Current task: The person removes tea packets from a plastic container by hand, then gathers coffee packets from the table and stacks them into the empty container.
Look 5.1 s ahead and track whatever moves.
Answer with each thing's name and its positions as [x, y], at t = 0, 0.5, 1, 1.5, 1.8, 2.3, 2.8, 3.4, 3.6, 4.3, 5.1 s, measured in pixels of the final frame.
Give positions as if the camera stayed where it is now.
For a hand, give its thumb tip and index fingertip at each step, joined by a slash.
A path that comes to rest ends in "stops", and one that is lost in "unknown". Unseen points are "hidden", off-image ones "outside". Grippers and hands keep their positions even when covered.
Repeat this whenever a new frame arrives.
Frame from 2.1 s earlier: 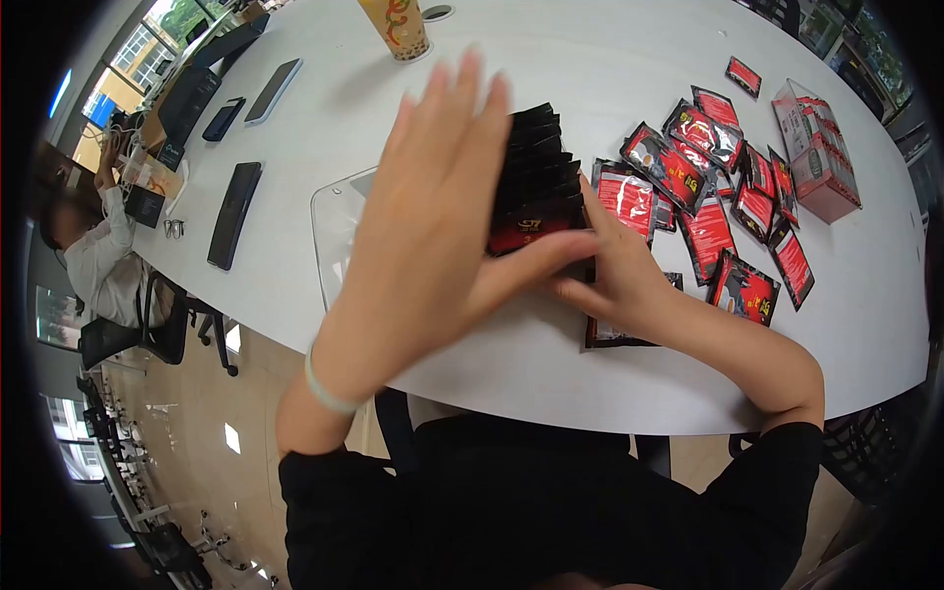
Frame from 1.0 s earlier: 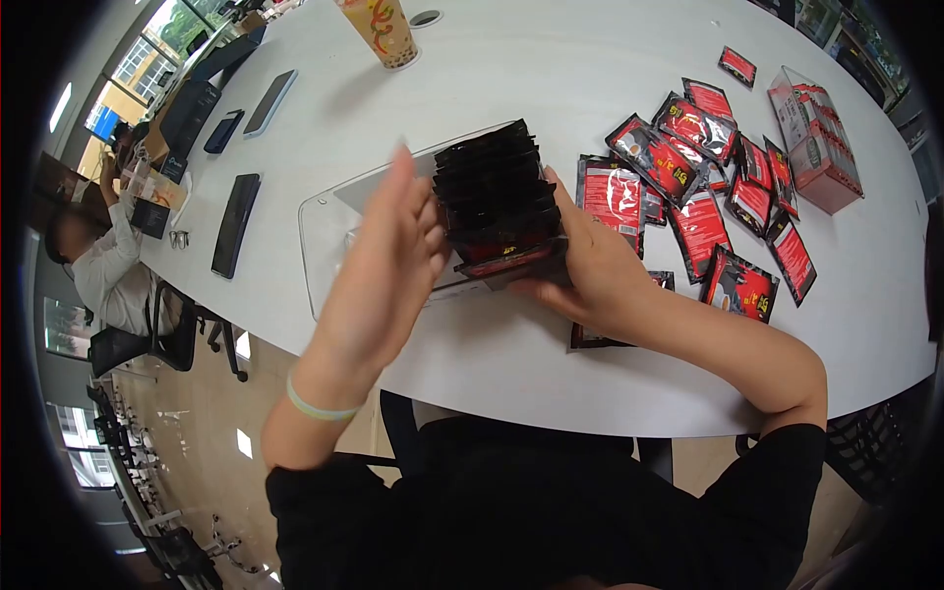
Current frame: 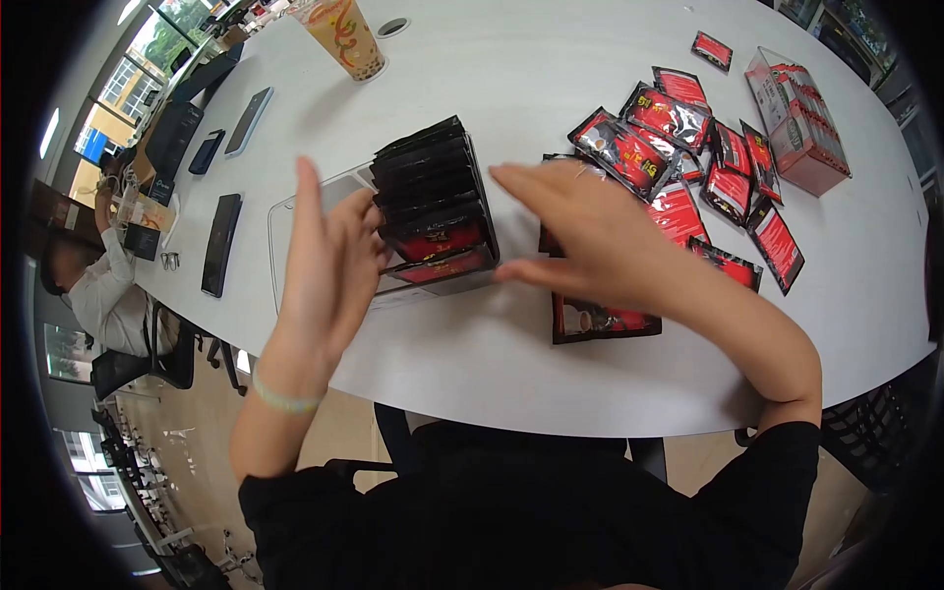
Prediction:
red and black coffee packet: [561, 199] [560, 174] [555, 143] [421, 206] [457, 203] [464, 216] [472, 243] [409, 230] [368, 220] [403, 233] [447, 249]
red and black coffee packet: [622, 152] [622, 152] [622, 152] [622, 152] [597, 148] [569, 194] [498, 251] [436, 240] [399, 231] [437, 244] hidden
red and black coffee packet: hidden hidden hidden [551, 163] [551, 163] [551, 163] [551, 163] [551, 163] [566, 159] [525, 236] [449, 250]
row of black and red coffee packets: [434, 201] [446, 138] stops
left hand: [307, 161]/[408, 188] [496, 288]/[355, 182] [547, 300]/[544, 207] [409, 195]/[462, 140] [501, 228]/[486, 137] [480, 192]/[531, 181] [486, 220]/[539, 205] [401, 232]/[480, 171] [370, 237]/[446, 150] [495, 311]/[464, 160] [452, 229]/[518, 200]
right hand: [520, 267]/[505, 159] [577, 232]/[559, 197] [617, 134]/[595, 86] [566, 277]/[510, 235] [601, 166]/[589, 109] [591, 240]/[583, 243] [537, 281]/[528, 279] [560, 294]/[535, 277] [565, 187]/[564, 131] [587, 288]/[574, 240] [508, 341]/[496, 262]

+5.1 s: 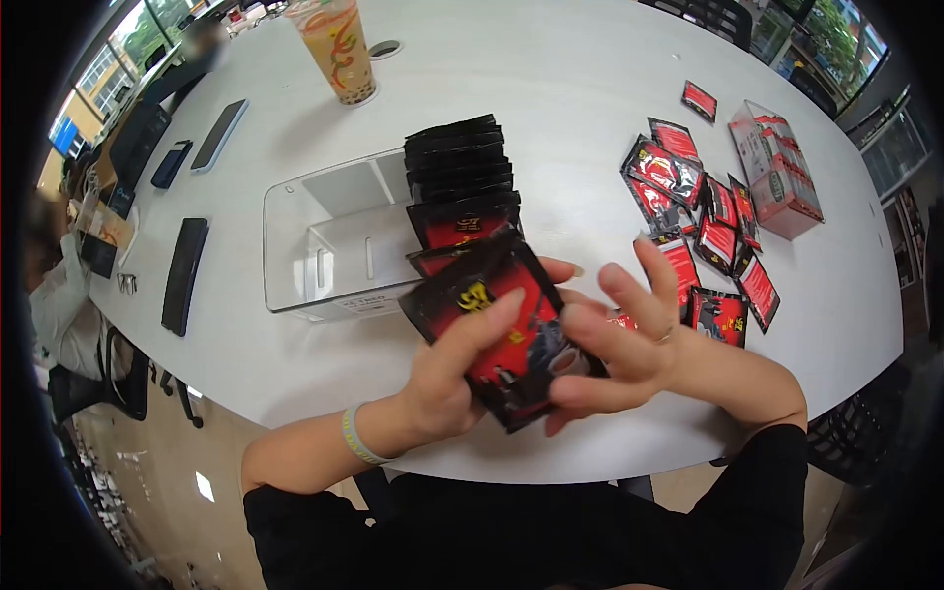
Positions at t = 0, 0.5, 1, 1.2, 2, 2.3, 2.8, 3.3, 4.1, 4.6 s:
red and black coffee packet: [499, 324] [470, 322] [515, 311] [526, 331] [565, 365] [529, 346] [559, 266] [575, 251] [614, 196] [612, 209]
red and black coffee packet: [503, 327] [466, 325] hidden hidden hidden hidden hidden hidden hidden hidden
red and black coffee packet: [664, 170] [638, 185] [552, 310] [538, 328] hidden hidden hidden hidden hidden hidden
left hand: [508, 305]/[561, 268] [476, 314]/[539, 236] [567, 385]/[485, 221] [590, 415]/[467, 231] [608, 448]/[517, 233] [571, 531]/[477, 224] [519, 495]/[452, 163] [556, 459]/[522, 211] [574, 345]/[564, 226] [557, 365]/[559, 230]
right hand: [549, 410]/[551, 338] [655, 195]/[636, 163] [611, 358]/[584, 310] [583, 423]/[573, 350] [578, 371]/[620, 343] [551, 393]/[640, 362] [554, 295]/[519, 200] [663, 401]/[771, 217] [733, 284]/[731, 149] [737, 259]/[751, 157]

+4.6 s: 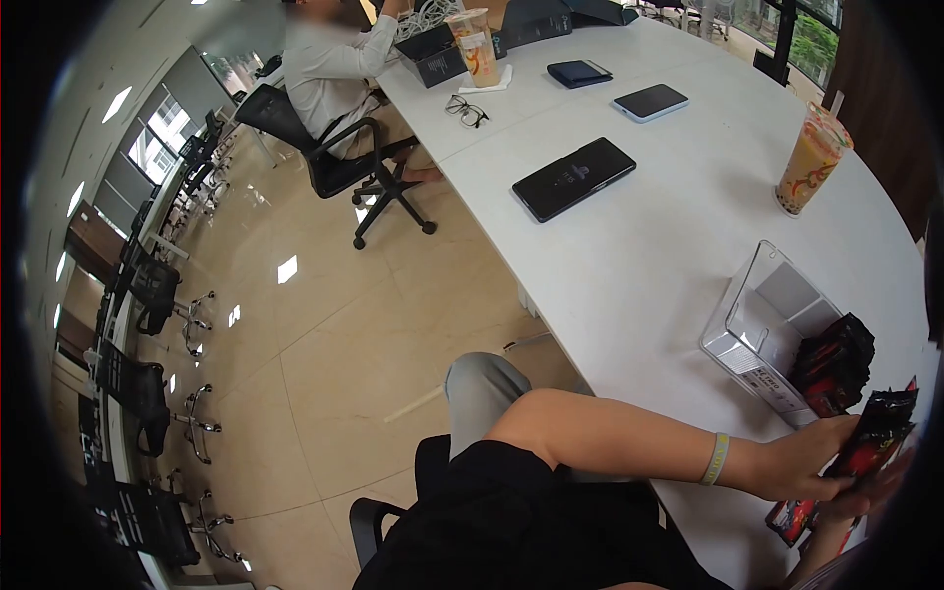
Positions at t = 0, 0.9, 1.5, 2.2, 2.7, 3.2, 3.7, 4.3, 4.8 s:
red and black coffee packet: [873, 438] [834, 487] [848, 479] [864, 496] [830, 489] [825, 495] [826, 293] [807, 318] [814, 308]
left hand: [830, 493]/[872, 434] [821, 504]/[844, 467] [831, 507]/[866, 445] [789, 558]/[862, 431] [814, 527]/[834, 479] [818, 519]/[812, 505] [838, 324]/[836, 304] [806, 325]/[831, 279] [816, 333]/[840, 254]

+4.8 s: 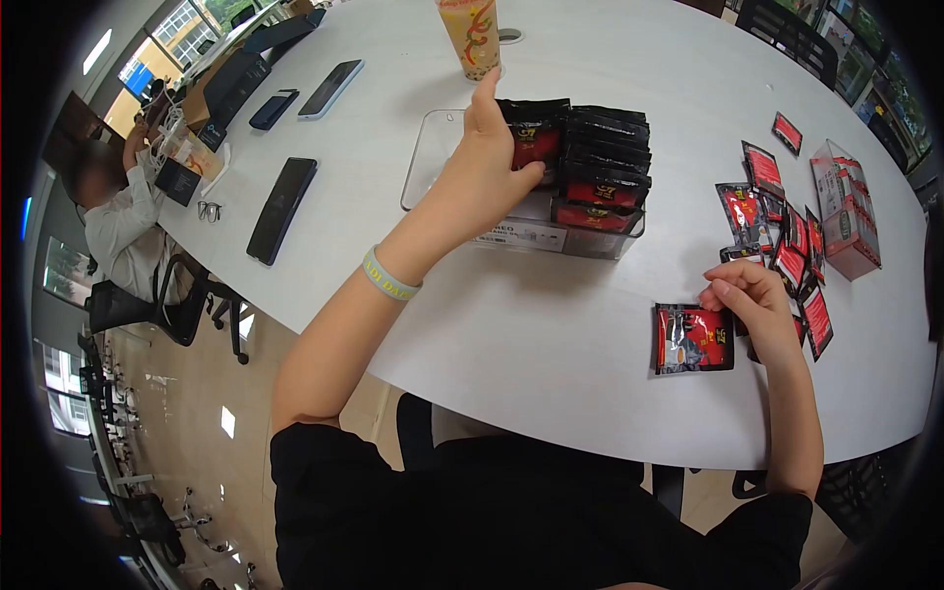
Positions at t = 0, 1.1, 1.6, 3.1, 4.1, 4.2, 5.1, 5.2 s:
red and black coffee packet: [693, 338] [688, 324] [733, 286] [696, 288] [691, 268] [687, 270] [669, 253] [669, 257]
red and black coffee packet: [743, 212] [743, 212] [743, 212] [743, 212] [719, 218] [718, 220] hidden hidden
left hand: [541, 165]/[500, 78] [534, 150]/[503, 50] [537, 119]/[471, 60] [680, 346]/[697, 288] [668, 326]/[693, 292] [670, 319]/[691, 293] [687, 298]/[675, 257] [682, 275]/[671, 241]
right hand: [718, 283]/[708, 280] [684, 355]/[676, 311] [763, 267]/[746, 268] [755, 251]/[764, 221] [724, 291]/[725, 250] [724, 294]/[727, 250] [747, 278]/[742, 255] [733, 298]/[726, 274]

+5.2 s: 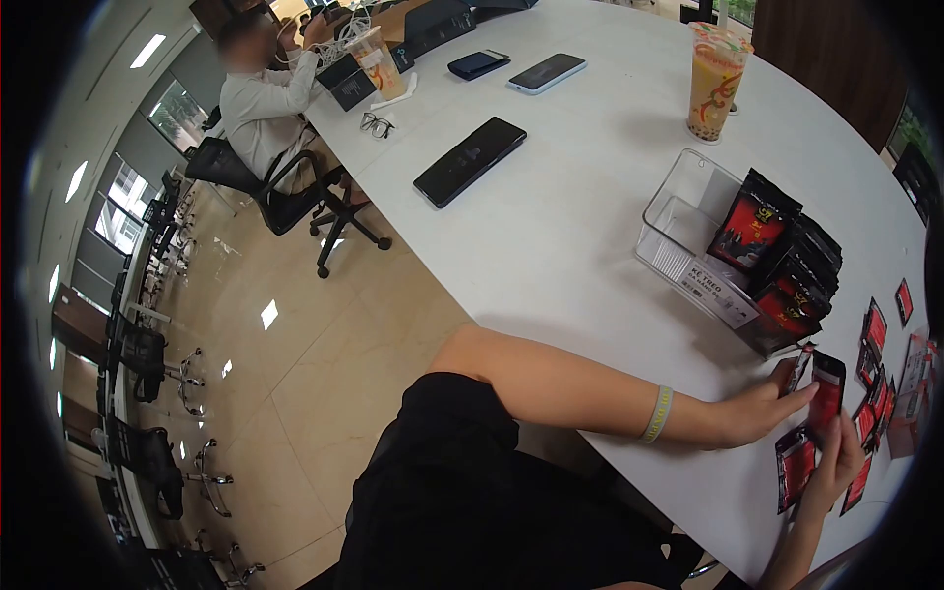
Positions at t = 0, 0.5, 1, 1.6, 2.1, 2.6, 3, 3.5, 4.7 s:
red and black coffee packet: [797, 373] [793, 432] [780, 418] [787, 411] [778, 388] [803, 386] [805, 429] [805, 431] [786, 371]
red and black coffee packet: [826, 392] [800, 432] [785, 418] [791, 411] [779, 389] hidden hidden hidden hidden
red and black coffee packet: [795, 466] [795, 466] [795, 466] [795, 466] [795, 466] [813, 448] [811, 431] [808, 435] hidden
left hand: [813, 392]/[804, 360] [814, 391]/[816, 424] [810, 381]/[802, 439] [820, 402]/[802, 432] [800, 398]/[799, 397] [816, 410]/[813, 396] [782, 493]/[820, 377] [765, 478]/[823, 368] [794, 418]/[798, 377]
right hand: [827, 428]/[829, 406] [749, 467]/[799, 422] [739, 478]/[777, 416] [752, 458]/[798, 404] [820, 441]/[844, 413] [816, 437]/[831, 417] [805, 445]/[807, 450] [860, 415]/[878, 392] [864, 417]/[872, 403]

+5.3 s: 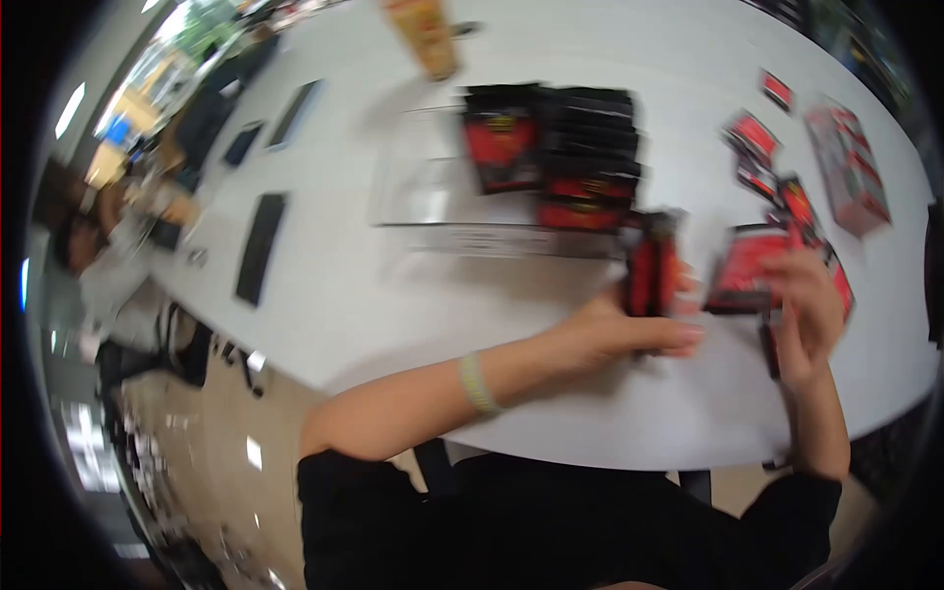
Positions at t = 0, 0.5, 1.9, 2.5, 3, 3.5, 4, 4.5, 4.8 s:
red and black coffee packet: [651, 268] [701, 338] [730, 331] [747, 337] [704, 364] [712, 368] [678, 387] [704, 350] [702, 362]
red and black coffee packet: [749, 268] [719, 337] hidden hidden hidden hidden hidden hidden hidden
left hand: [693, 335]/[686, 284] [715, 407]/[725, 333] [706, 322]/[741, 305] [656, 254]/[695, 266] [681, 287]/[700, 392] [712, 332]/[706, 338] [675, 295]/[689, 354] [707, 406]/[692, 349] [723, 453]/[722, 341]
right hand: [782, 299]/[773, 291] [697, 412]/[768, 328] [704, 367]/[780, 260] [702, 377]/[805, 297] [693, 390]/[713, 386] [685, 418]/[744, 342] [664, 427]/[656, 430] [654, 414]/[691, 348] [663, 411]/[718, 368]

